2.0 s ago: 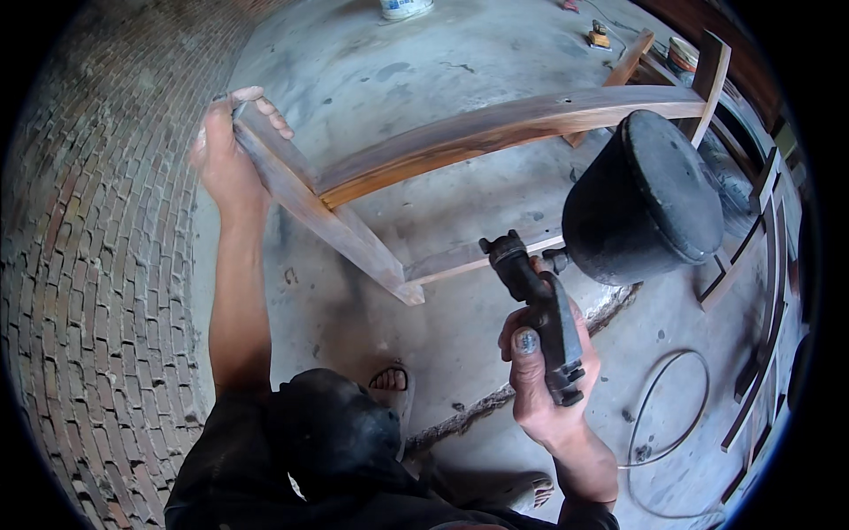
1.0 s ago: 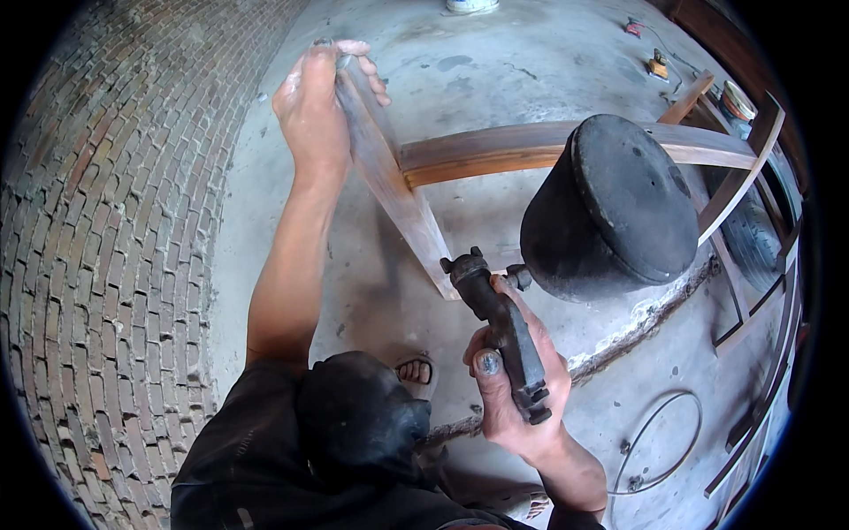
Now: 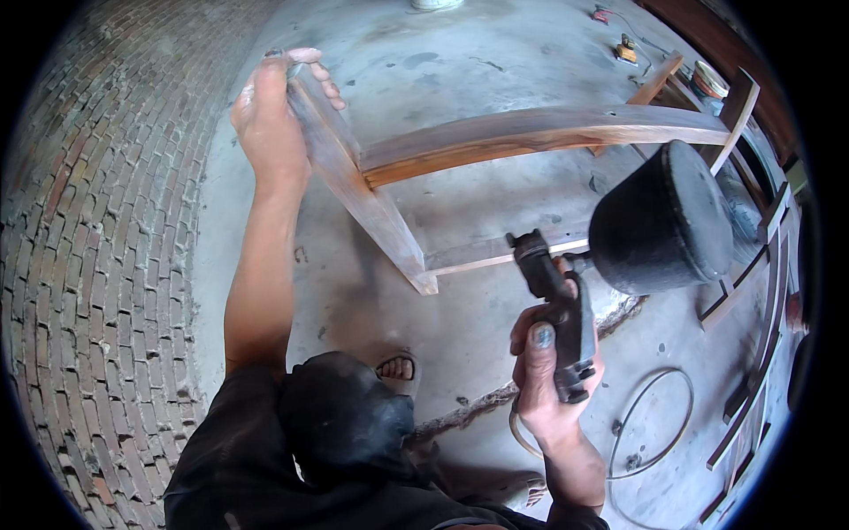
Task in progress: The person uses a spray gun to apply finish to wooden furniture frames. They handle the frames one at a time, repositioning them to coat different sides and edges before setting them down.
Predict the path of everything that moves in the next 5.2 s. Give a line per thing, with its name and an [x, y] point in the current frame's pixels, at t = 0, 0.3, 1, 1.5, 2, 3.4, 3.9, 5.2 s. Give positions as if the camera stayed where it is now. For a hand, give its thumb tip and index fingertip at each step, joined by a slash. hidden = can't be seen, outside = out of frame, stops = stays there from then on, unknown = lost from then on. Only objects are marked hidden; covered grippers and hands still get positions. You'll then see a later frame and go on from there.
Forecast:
black spray gun with paint cup: [564, 285] [545, 298] [585, 342] [570, 393] [601, 414] [566, 420] [556, 422] [579, 416]
wooden frame with two curved crossbars: [531, 132] [537, 135] [497, 142] [554, 95] [565, 111] [581, 48] [610, 150] [660, 104]
left hand: [280, 59]/[315, 58] [277, 56]/[310, 53] [292, 27]/[319, 24] [292, 35]/[315, 36] [261, 85]/[294, 71] outside outside unknown
right hand: [528, 326]/[553, 271] [513, 341]/[533, 276] [561, 367]/[572, 334] [551, 436]/[562, 392] [576, 450]/[595, 409] [549, 446]/[552, 417] [540, 451]/[545, 421] [557, 447]/[557, 427]

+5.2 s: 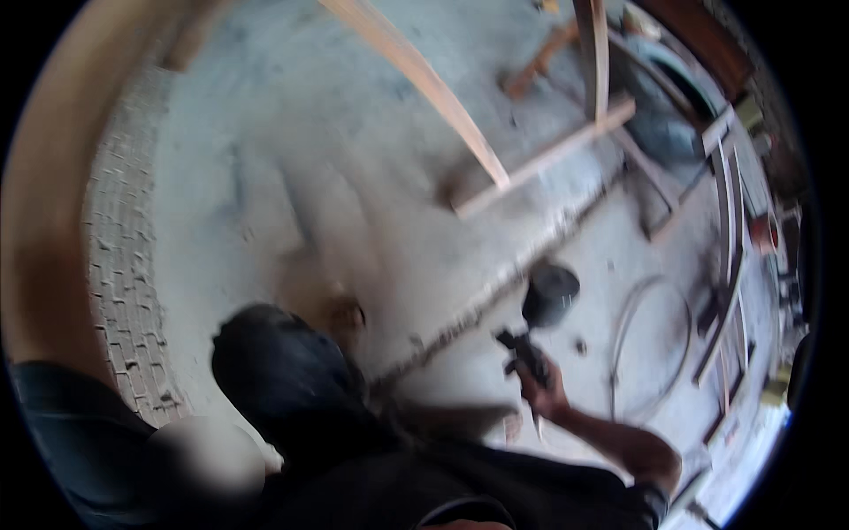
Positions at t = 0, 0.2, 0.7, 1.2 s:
wooden frame with two curved crossbars: [537, 29] [544, 23] [617, 39] [585, 50]
right hand: [515, 370]/[512, 353] [516, 361]/[515, 338] [506, 358]/[504, 335] [517, 347]/[511, 328]

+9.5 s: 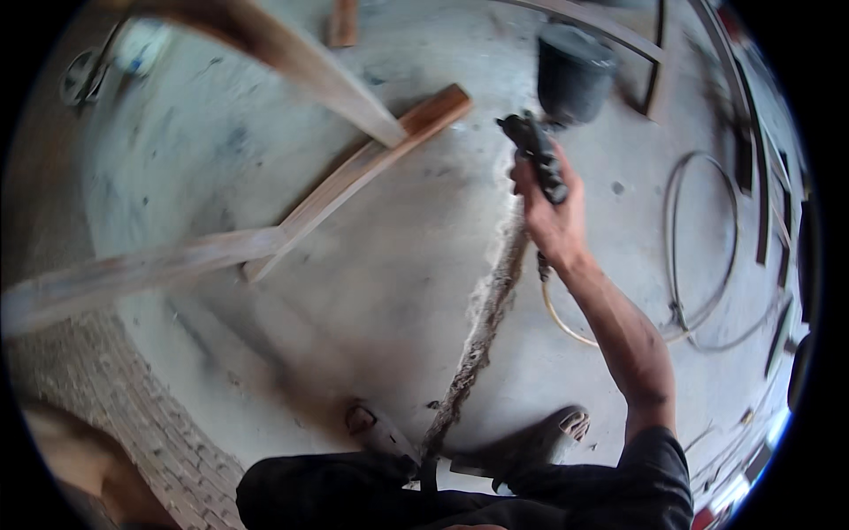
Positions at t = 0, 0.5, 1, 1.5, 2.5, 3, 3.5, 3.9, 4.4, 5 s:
black spray gun with paint cup: [547, 132] [413, 241] [354, 302] [369, 362] [374, 355] [408, 322] [654, 381] [670, 399] [647, 389] [626, 372]
wooden frame with two curved crossbars: hidden hidden [208, 167] [162, 166] [121, 148] [121, 159] [298, 226] [383, 140] [383, 166] [396, 185]
right hand: [511, 164]/[519, 134] [386, 286]/[392, 250] [353, 342]/[347, 302] [369, 395]/[358, 359] [373, 391]/[363, 356] [399, 363]/[394, 320] [640, 415]/[650, 373] [645, 429]/[663, 392] [630, 419]/[639, 380] [620, 406]/[622, 363]

